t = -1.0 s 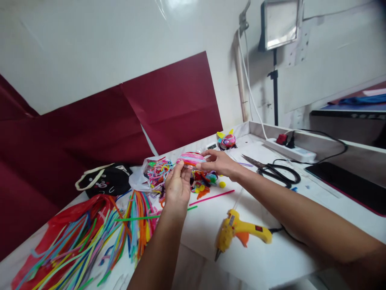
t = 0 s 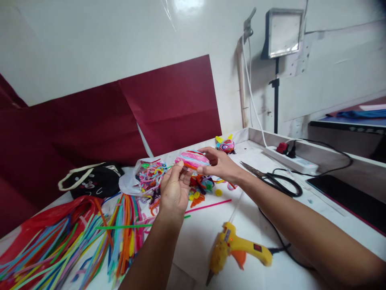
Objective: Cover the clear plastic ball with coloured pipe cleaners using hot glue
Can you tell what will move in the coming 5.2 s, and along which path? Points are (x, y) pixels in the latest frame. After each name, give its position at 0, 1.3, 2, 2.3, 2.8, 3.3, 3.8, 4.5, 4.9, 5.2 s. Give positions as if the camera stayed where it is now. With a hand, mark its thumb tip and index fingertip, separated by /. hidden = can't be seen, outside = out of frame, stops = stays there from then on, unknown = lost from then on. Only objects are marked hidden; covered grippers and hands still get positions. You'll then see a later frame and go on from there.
left hand: (182, 163)/(180, 164) (187, 162)/(185, 163) (187, 166)/(175, 157) (190, 165)/(184, 159) (190, 163)/(183, 161) (189, 162)/(182, 159) (186, 162)/(181, 159) (184, 163)/(183, 160) stops

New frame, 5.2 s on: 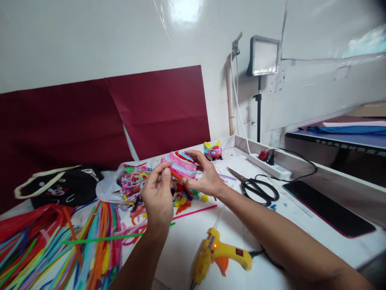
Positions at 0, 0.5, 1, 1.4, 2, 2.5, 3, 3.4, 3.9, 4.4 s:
left hand: (168, 169)/(169, 164) (169, 169)/(171, 165) (169, 170)/(171, 164) (168, 171)/(172, 164) (178, 172)/(173, 163) (178, 173)/(169, 163) (177, 173)/(160, 161) (178, 173)/(162, 162) (180, 173)/(170, 165) (181, 174)/(172, 172)
right hand: (184, 180)/(185, 154) (184, 180)/(185, 155) (185, 180)/(186, 156) (185, 180)/(186, 156) (185, 180)/(187, 155) (183, 181)/(188, 156) (184, 181)/(189, 155) (183, 182)/(190, 155) (183, 183)/(187, 155) (206, 195)/(205, 195)

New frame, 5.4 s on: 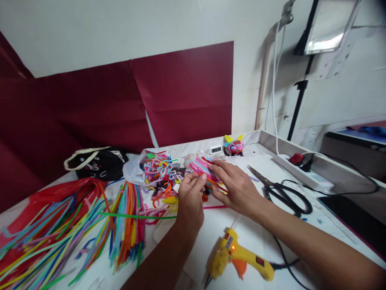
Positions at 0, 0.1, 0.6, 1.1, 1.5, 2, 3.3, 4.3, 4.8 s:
plastic ball striped with pipe cleaners: (203, 168) (203, 168) (205, 174) (210, 175) (216, 181) (220, 183) (229, 184) (229, 186) (226, 191)
short orange pipe cleaner: (216, 185) (216, 186) (217, 189) (231, 198) (226, 192) (227, 189) (244, 186) (243, 188) (237, 187)
left hand: (207, 175)/(200, 175) (207, 175)/(199, 176) (210, 177)/(202, 178) (213, 177)/(204, 178) (220, 183)/(211, 181) (223, 185)/(219, 187) (230, 189)/(226, 173) (229, 192)/(228, 177) (225, 191)/(226, 177)
right hand: (214, 184)/(210, 167) (213, 184)/(210, 169) (214, 188)/(211, 173) (247, 235)/(244, 230) (229, 199)/(226, 173) (240, 191)/(229, 173) (247, 189)/(243, 167) (245, 190)/(243, 169) (243, 192)/(234, 169)

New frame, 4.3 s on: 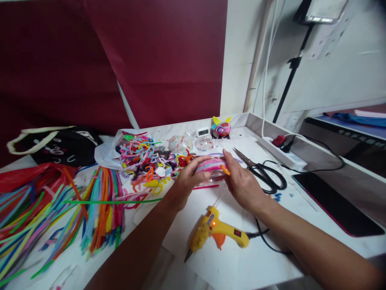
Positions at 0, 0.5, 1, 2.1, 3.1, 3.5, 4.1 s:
plastic ball striped with pipe cleaners: (211, 168) (208, 173) (195, 168) (196, 169) (191, 165) (193, 166) (194, 169)
yellow hot glue gun: (213, 226) (213, 226) (213, 226) (218, 220) (279, 161) (310, 134) (262, 173)
short orange pipe cleaner: (225, 169) (220, 169) (220, 176) (207, 185) stops
left hand: (210, 173)/(211, 158) (207, 173)/(210, 159) (190, 164)/(192, 152) (196, 174)/(195, 157) (190, 168)/(188, 153) (190, 171)/(189, 154) (196, 175)/(191, 154)
right hand: (228, 172)/(227, 149) (226, 173)/(218, 150) (227, 180)/(218, 171) (240, 232)/(229, 221) (302, 183)/(287, 199) (315, 153)/(280, 159) (251, 193)/(257, 177)

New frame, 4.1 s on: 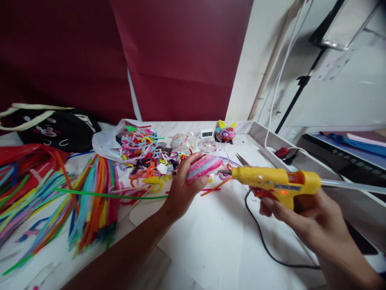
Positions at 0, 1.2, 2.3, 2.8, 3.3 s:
plastic ball striped with pipe cleaners: (204, 169) (210, 173) stops
yellow hot glue gun: (280, 182) (282, 201) (282, 206) hidden hidden
left hand: (206, 176)/(201, 154) (213, 182)/(207, 157) stops
right hand: (265, 201)/(271, 185) (271, 219)/(271, 205) (272, 220)/(276, 203) unknown

